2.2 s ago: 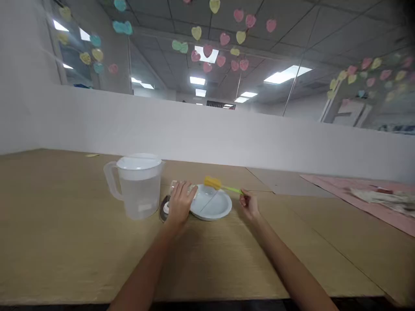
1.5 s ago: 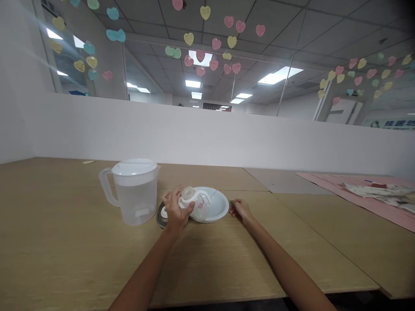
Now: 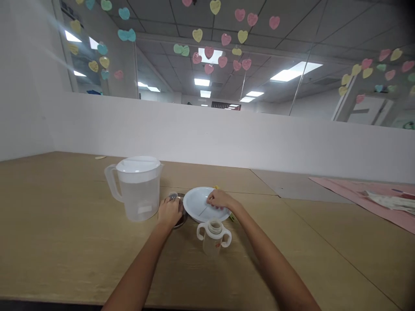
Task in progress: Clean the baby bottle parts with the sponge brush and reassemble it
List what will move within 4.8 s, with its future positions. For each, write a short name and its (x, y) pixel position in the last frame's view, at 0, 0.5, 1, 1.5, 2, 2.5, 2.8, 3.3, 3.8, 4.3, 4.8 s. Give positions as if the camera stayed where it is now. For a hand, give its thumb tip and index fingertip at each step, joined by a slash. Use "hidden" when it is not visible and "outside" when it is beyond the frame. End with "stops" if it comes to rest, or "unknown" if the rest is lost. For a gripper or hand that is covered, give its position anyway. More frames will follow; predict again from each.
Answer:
thin wire straw brush: (206, 207) (211, 200) (218, 148) (213, 181) (218, 183) (222, 181) hidden hidden hidden hidden (207, 169)
clear nipple with straw: (177, 204) (178, 201) (183, 184) (196, 191) (197, 192) (202, 187) (206, 191) (206, 192) (207, 192) (199, 202) (198, 202)
left hand: (181, 206)/(180, 204) (176, 204)/(177, 201) (177, 191)/(180, 187) (192, 197)/(196, 192) (196, 198)/(200, 198) (194, 200)/(195, 203) (198, 208)/(193, 214) (200, 215)/(198, 216) (200, 212)/(199, 213) (199, 204)/(198, 204) (198, 204)/(198, 201)
right hand: (210, 204)/(209, 206) (207, 205)/(207, 206) (213, 177)/(210, 169) (203, 191)/(203, 190) (202, 190)/(201, 189) (208, 186)/(207, 186) (210, 188)/(209, 188) (211, 189)/(209, 189) (210, 189)/(209, 189) (201, 199)/(201, 199) (200, 192)/(199, 191)

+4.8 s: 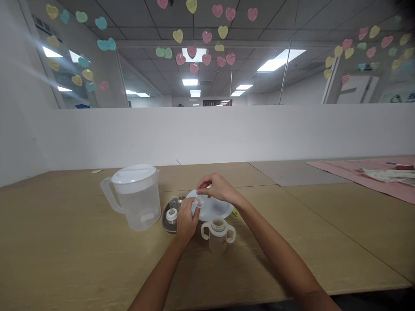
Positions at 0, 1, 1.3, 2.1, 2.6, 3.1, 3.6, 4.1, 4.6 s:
thin wire straw brush: (188, 175) (202, 177) (205, 182) (200, 189) (196, 195) (195, 198) (198, 194) (202, 190) (206, 186)
clear nipple with straw: (198, 202) (199, 200) (198, 202) (191, 204) (196, 203) (194, 204) (198, 198) (197, 196) (206, 190)
left hand: (199, 205)/(199, 202) (198, 203)/(199, 199) (198, 203)/(199, 200) (196, 203)/(198, 201) (197, 204)/(200, 204) (196, 204)/(200, 206) (199, 200)/(203, 201) (199, 196)/(204, 197) (204, 194)/(207, 191)
right hand: (198, 193)/(197, 192) (200, 194)/(199, 194) (200, 197)/(199, 196) (194, 199)/(197, 201) (195, 181)/(197, 194) (196, 190)/(194, 193) (194, 188)/(199, 196) (199, 190)/(202, 195) (205, 174)/(210, 185)

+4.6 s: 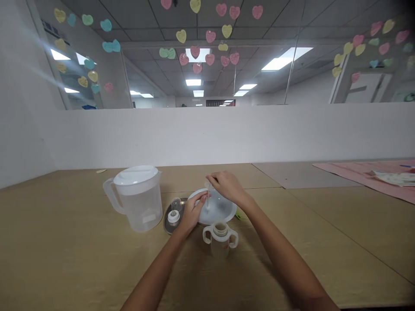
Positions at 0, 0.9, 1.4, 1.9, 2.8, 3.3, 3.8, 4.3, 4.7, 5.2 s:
clear nipple with straw: (208, 192) (205, 200) (207, 189) (209, 186) (207, 194) (205, 196) (211, 186) (214, 188) (213, 183) (212, 187)
left hand: (206, 196)/(210, 193) (206, 197)/(209, 200) (203, 199)/(207, 192) (206, 196)/(209, 191) (211, 200)/(210, 197) (211, 200)/(209, 198) (212, 203)/(209, 190) (209, 202)/(216, 194) (210, 200)/(210, 189) (208, 199)/(210, 189)
right hand: (208, 176)/(212, 186) (201, 184)/(206, 191) (208, 175)/(212, 186) (210, 172)/(216, 185) (201, 187)/(204, 194) (201, 191)/(203, 197) (212, 171)/(213, 179) (213, 171)/(216, 182) (214, 169)/(217, 180) (212, 173)/(214, 182)

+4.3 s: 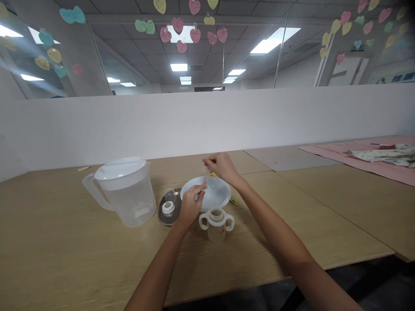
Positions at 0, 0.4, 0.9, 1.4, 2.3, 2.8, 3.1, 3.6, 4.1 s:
thin wire straw brush: (207, 174) (206, 172) (205, 174) (210, 169) (220, 158) (210, 180) (209, 191) (207, 197) hidden
clear nipple with straw: (206, 177) (205, 172) (204, 176) (202, 187) (202, 194) (204, 193) (193, 188) (197, 180) (209, 184)
left hand: (202, 191)/(209, 182) (203, 189)/(203, 178) (201, 188)/(202, 179) (204, 190)/(205, 190) (206, 194)/(206, 196) (206, 195)/(208, 195) (197, 190)/(199, 189) (198, 188)/(199, 186) (216, 219)/(216, 206)
right hand: (204, 160)/(208, 170) (206, 157)/(209, 168) (203, 162)/(206, 171) (194, 177)/(204, 185) (237, 129)/(232, 140) (217, 163)/(219, 166) (213, 175)/(214, 173) (199, 183)/(198, 183) (213, 186)/(210, 185)

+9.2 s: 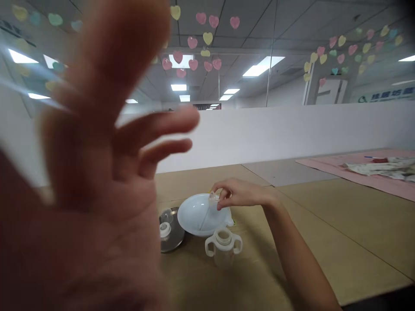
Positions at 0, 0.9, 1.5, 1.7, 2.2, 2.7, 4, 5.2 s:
clear nipple with straw: (216, 201) (215, 217) (223, 237) stops
white screw collar ring: hidden (180, 208) (180, 207) (189, 209) (191, 206) (186, 210) stops
right hand: (220, 209)/(213, 201) (220, 230)/(211, 219) (200, 217)/(196, 204) (194, 223)/(183, 201) (189, 222)/(183, 204) (189, 211)/(182, 206) (186, 210)/(183, 209) (187, 209)/(186, 213)

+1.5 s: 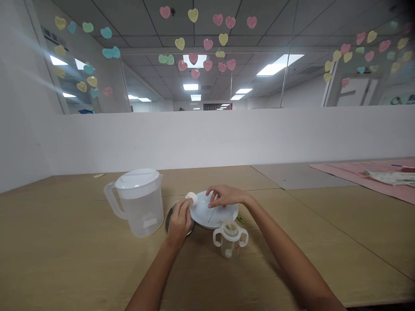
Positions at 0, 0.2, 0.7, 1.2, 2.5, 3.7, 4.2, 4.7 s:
white screw collar ring: (191, 199) (199, 201) (201, 199) (196, 202) (192, 203) (194, 203) (196, 206) (194, 207)
left hand: (187, 209)/(192, 200) (192, 212)/(197, 204) (195, 210)/(193, 198) (193, 206)/(191, 198) (191, 203)/(192, 199) (194, 204)/(193, 200) stops
right hand: (209, 210)/(206, 198) (203, 214)/(193, 194) (198, 213)/(194, 197) (199, 203)/(192, 199) (196, 202)/(193, 201) (198, 201)/(196, 205) (198, 203)/(197, 206) (197, 204)/(199, 209)

